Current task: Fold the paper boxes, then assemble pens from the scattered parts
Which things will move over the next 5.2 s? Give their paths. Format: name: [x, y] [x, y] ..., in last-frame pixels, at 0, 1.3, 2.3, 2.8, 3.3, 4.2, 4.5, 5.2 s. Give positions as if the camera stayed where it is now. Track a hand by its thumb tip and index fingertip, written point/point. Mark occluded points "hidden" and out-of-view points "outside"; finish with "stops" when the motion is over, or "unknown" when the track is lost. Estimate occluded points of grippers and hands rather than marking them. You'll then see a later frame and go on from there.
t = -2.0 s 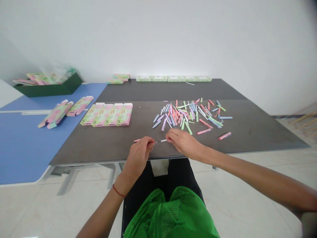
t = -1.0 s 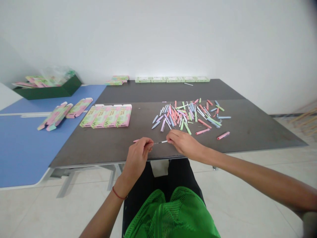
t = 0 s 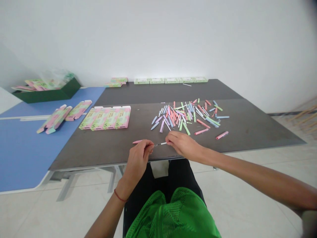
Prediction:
pink pen front barrel: [138, 141] [138, 141] [138, 141] [138, 141] [149, 141] [154, 146] [152, 145] [150, 145]
white pen refill: [164, 143] [162, 146] [163, 148] [164, 147] [164, 142] hidden hidden [157, 144]
left hand: [153, 145]/[153, 148] [159, 149]/[159, 148] [157, 151]/[159, 151] [155, 151]/[154, 142] [148, 143]/[149, 141] [154, 148]/[153, 143] [156, 147]/[155, 143] [152, 147]/[152, 143]
right hand: [169, 142]/[168, 146] [166, 146]/[167, 148] [165, 149]/[167, 150] [165, 149]/[167, 149] [166, 144]/[167, 144] [162, 144]/[161, 145] [159, 141]/[158, 141] [162, 144]/[157, 141]

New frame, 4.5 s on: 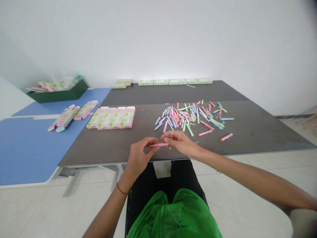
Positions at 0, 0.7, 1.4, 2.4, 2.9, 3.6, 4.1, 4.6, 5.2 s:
small pink pen plunger: hidden [190, 146] [190, 146] [196, 151] [196, 153] [194, 152] [189, 149] [190, 151] [189, 153]
left hand: [159, 147]/[158, 143] [156, 147]/[156, 143] [157, 145]/[159, 140] [189, 154]/[192, 156] [192, 158]/[195, 161] [189, 159]/[192, 161] [185, 154]/[186, 156] [190, 154]/[192, 152] [184, 156]/[190, 153]
right hand: [162, 141]/[162, 141] [165, 145]/[160, 142] [192, 127]/[188, 126] [204, 147]/[201, 143] [206, 141]/[201, 141] [202, 146]/[199, 146] [196, 151]/[191, 146] [194, 153]/[189, 153] [193, 155]/[190, 152]

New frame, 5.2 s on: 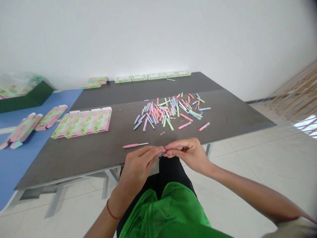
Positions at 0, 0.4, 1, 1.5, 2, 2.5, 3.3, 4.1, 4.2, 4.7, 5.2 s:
small pink pen plunger: [164, 150] [164, 151] [164, 152] [163, 152] [162, 154] [157, 156] [160, 149] [161, 152] stops
left hand: [159, 154]/[165, 150] [159, 155]/[165, 152] [159, 155]/[165, 153] [161, 153]/[165, 155] [164, 155]/[165, 157] [155, 156]/[161, 156] [156, 154]/[160, 150] [155, 156]/[161, 152] [156, 156]/[161, 152] [156, 156]/[161, 153] [158, 157]/[162, 154]
right hand: [167, 152]/[165, 149] [166, 152]/[165, 151] [165, 153]/[163, 153] [163, 155]/[164, 152] [165, 154]/[164, 152] [162, 159]/[154, 158] [166, 152]/[162, 148] [164, 153]/[163, 153] [163, 151]/[163, 151] stops

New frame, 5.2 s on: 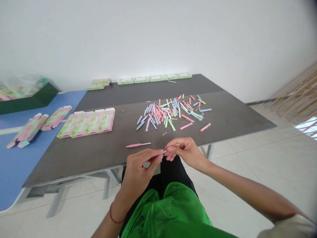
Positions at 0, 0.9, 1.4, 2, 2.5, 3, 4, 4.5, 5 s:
pink pen rear barrel: [186, 126] [186, 126] [186, 126] [186, 126] [186, 126] [186, 126] [186, 126] [179, 129] [182, 129]
small pink pen plunger: [164, 152] [164, 152] [164, 151] [165, 149] [163, 149] [165, 149] [164, 148] [160, 145] [162, 144]
left hand: [161, 156]/[165, 153] [161, 155]/[163, 151] [161, 154]/[163, 151] [165, 151]/[165, 152] [163, 150]/[164, 149] [164, 151]/[166, 150] [164, 150]/[165, 149] [158, 147]/[160, 147] [160, 148]/[162, 147]
right hand: [167, 149]/[165, 151] [167, 150]/[165, 150] [167, 151]/[164, 150] [165, 145]/[167, 149] [167, 147]/[168, 149] [165, 146]/[169, 152] [165, 145]/[170, 155] [177, 130]/[173, 130] [182, 130]/[177, 130]

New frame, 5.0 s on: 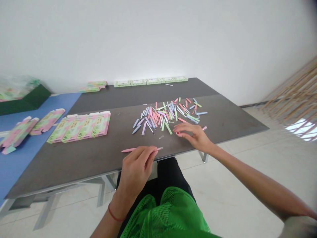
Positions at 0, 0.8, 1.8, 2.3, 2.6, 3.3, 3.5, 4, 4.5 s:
pink pen front barrel: [129, 150] [129, 150] [129, 150] [129, 150] [129, 150] [134, 150] [134, 147] [138, 150] [140, 151]
white pen refill: [142, 148] [142, 148] hidden hidden hidden [142, 148] [142, 146] [149, 147] [149, 150]
pink pen rear barrel: [179, 134] [175, 151] [167, 146] [167, 147] [165, 147] [167, 144] [168, 144] [166, 150] [164, 152]
small pink pen plunger: [158, 149] [166, 155] hidden hidden hidden hidden hidden hidden hidden
small clear pen click piece: [161, 148] [169, 153] hidden hidden hidden hidden hidden hidden hidden
left hand: [156, 153]/[158, 152] [163, 163]/[167, 159] [162, 146]/[166, 137] [160, 142]/[160, 136] [159, 139]/[159, 136] [134, 150]/[135, 148] [136, 148]/[135, 149] [140, 153]/[142, 150] [140, 154]/[145, 150]
right hand: [179, 134]/[173, 134] [177, 151]/[169, 152] [167, 145]/[163, 143] [162, 142]/[161, 144] [160, 140]/[158, 144] [164, 142]/[163, 140] [166, 142]/[165, 141] [166, 147]/[163, 147] [165, 151]/[163, 150]

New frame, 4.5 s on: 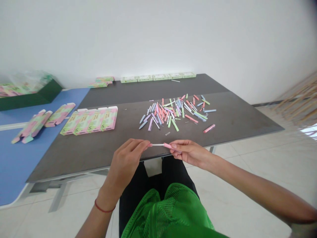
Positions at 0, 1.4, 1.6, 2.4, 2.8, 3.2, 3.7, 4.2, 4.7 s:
pink pen front barrel: [149, 145] [159, 152] [160, 152] [157, 155] [158, 155] [160, 156] [159, 154] [161, 157] [149, 158]
left hand: [147, 149]/[151, 145] [157, 152]/[157, 148] [158, 154]/[158, 149] [151, 152]/[152, 156] [155, 155]/[153, 154] [155, 157]/[157, 155] [155, 152]/[157, 157] [153, 161]/[161, 156] [154, 157]/[154, 152]
right hand: [171, 146]/[169, 146] [167, 149]/[166, 151] [165, 149]/[165, 151] [166, 152]/[165, 152] [165, 153]/[165, 152] [166, 152]/[168, 155] [166, 151]/[166, 151] [163, 152]/[170, 157] [170, 154]/[165, 152]

